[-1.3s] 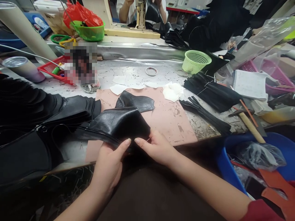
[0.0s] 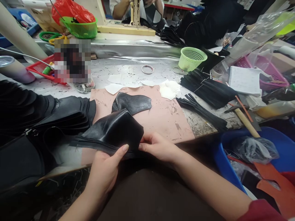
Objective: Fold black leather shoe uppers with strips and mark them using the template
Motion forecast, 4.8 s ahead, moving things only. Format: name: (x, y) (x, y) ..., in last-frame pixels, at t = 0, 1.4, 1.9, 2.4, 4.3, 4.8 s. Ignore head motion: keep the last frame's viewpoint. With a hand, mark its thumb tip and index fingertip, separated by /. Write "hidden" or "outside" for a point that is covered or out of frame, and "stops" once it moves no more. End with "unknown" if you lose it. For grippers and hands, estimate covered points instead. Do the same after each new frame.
left hand: (129, 142)/(121, 129) (131, 145)/(124, 132) (132, 147)/(126, 135) (131, 149)/(129, 138) (124, 145)/(125, 147) unknown
right hand: (134, 150)/(139, 148) (136, 149)/(139, 149) (134, 150)/(139, 150) (138, 151)/(134, 151) (131, 144)/(129, 146) (142, 130)/(146, 129)

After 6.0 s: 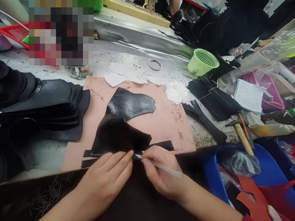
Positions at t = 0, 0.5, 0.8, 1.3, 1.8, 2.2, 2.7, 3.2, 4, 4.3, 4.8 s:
black leather shoe upper with zipper: (122, 128) (122, 126) (123, 126) (123, 126) (123, 126) (123, 126) (123, 126) (118, 130) (134, 148) (128, 145) (122, 142)
silver marking pen: (161, 166) (155, 165) (155, 164) (155, 164) (156, 163) (156, 163) (204, 151) hidden hidden hidden hidden
left hand: (123, 171)/(134, 164) (125, 170)/(132, 166) (125, 169)/(131, 167) (126, 169)/(131, 167) (126, 169)/(131, 168) (127, 169)/(131, 168) (118, 169)/(123, 168) (90, 146)/(94, 135) (123, 171)/(136, 185) unknown
right hand: (147, 160)/(141, 162) (144, 159)/(139, 162) (143, 158)/(139, 161) (144, 159)/(141, 164) (143, 158)/(141, 163) (145, 158)/(141, 161) (184, 140)/(180, 150) (111, 169)/(111, 165) outside/(152, 212) unknown

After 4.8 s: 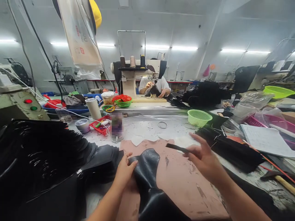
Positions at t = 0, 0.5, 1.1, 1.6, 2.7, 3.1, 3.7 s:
black leather shoe upper with zipper: (151, 190) (156, 193) (156, 208) (154, 204) (160, 218) stops
narrow black strip: (183, 150) (158, 169) (157, 187) (151, 178) (149, 183) stops
left hand: (139, 158)/(137, 154) (161, 177)/(159, 176) (152, 186)/(147, 186) (135, 172)/(132, 170) (146, 182)/(143, 179) (147, 184)/(143, 180) (148, 186)/(144, 182)
right hand: (188, 151)/(187, 140) (167, 181)/(172, 184) (168, 192)/(175, 197) unknown

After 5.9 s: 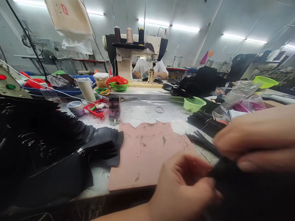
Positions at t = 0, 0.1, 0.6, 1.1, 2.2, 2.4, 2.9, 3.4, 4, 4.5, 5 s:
black leather shoe upper with zipper: (251, 193) (214, 183) (167, 182) (166, 189) (165, 179) (170, 182) (176, 193) (177, 194) (177, 189) (176, 189) (177, 185)
narrow black strip: (221, 165) (183, 160) (153, 164) (152, 165) (156, 161) (158, 161) (159, 164) (157, 159) (159, 168) (158, 169) (162, 164)
left hand: (220, 182)/(200, 169) (186, 172)/(176, 164) (145, 188)/(152, 186) (152, 195)/(156, 190) (147, 172)/(148, 172) (151, 173)/(153, 178) (155, 175)/(155, 176) (154, 178)/(154, 180) (157, 175)/(157, 180) (156, 175)/(159, 174) (159, 171)/(160, 175)

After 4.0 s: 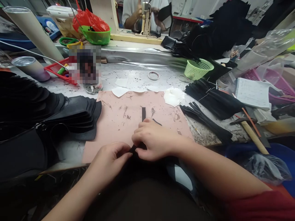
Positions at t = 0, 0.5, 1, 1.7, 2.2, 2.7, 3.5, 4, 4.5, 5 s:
black leather shoe upper with zipper: (152, 166) (151, 165) (153, 161) (153, 158) (155, 157) (156, 156) (158, 157) (158, 153) (161, 147) (158, 145)
narrow black strip: (136, 144) (134, 146) (140, 140) (142, 136) (144, 136) (146, 133) (150, 128) (152, 126) (157, 124) (156, 123)
left hand: (132, 152)/(133, 156) (131, 152)/(136, 149) (135, 147)/(137, 151) (141, 142)/(141, 144) (142, 145)/(140, 147) (147, 144)/(144, 149) (151, 142)/(149, 143) (153, 136)/(151, 139) (159, 136)/(156, 137) (158, 130)/(154, 132)
right hand: (138, 151)/(141, 151) (138, 146)/(139, 148) (144, 141)/(146, 141) (144, 137)/(147, 139) (149, 139)/(150, 140) (150, 137)/(151, 138) (153, 134)/(155, 135) (158, 131)/(158, 133) (160, 129)/(169, 130) (159, 126)/(168, 128)

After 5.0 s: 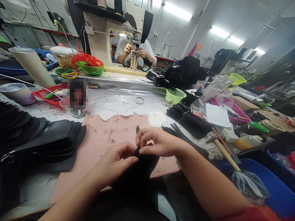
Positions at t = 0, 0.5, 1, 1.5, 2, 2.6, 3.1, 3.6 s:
narrow black strip: (137, 150) (137, 149) (138, 151) (140, 148) (140, 148) (138, 148) (137, 149) (139, 144)
left hand: (139, 158)/(135, 159) (138, 153)/(137, 157) (139, 153)/(138, 159) (138, 152)/(139, 156) (141, 152)/(139, 157) (138, 153)/(143, 155) (136, 157)/(138, 157) (139, 152)/(137, 154)
right hand: (140, 153)/(146, 155) (140, 153)/(145, 154) (140, 155)/(140, 156) (142, 151)/(148, 153) (143, 150)/(144, 152) (142, 150)/(144, 153) (139, 151)/(142, 153) (139, 142)/(138, 139)

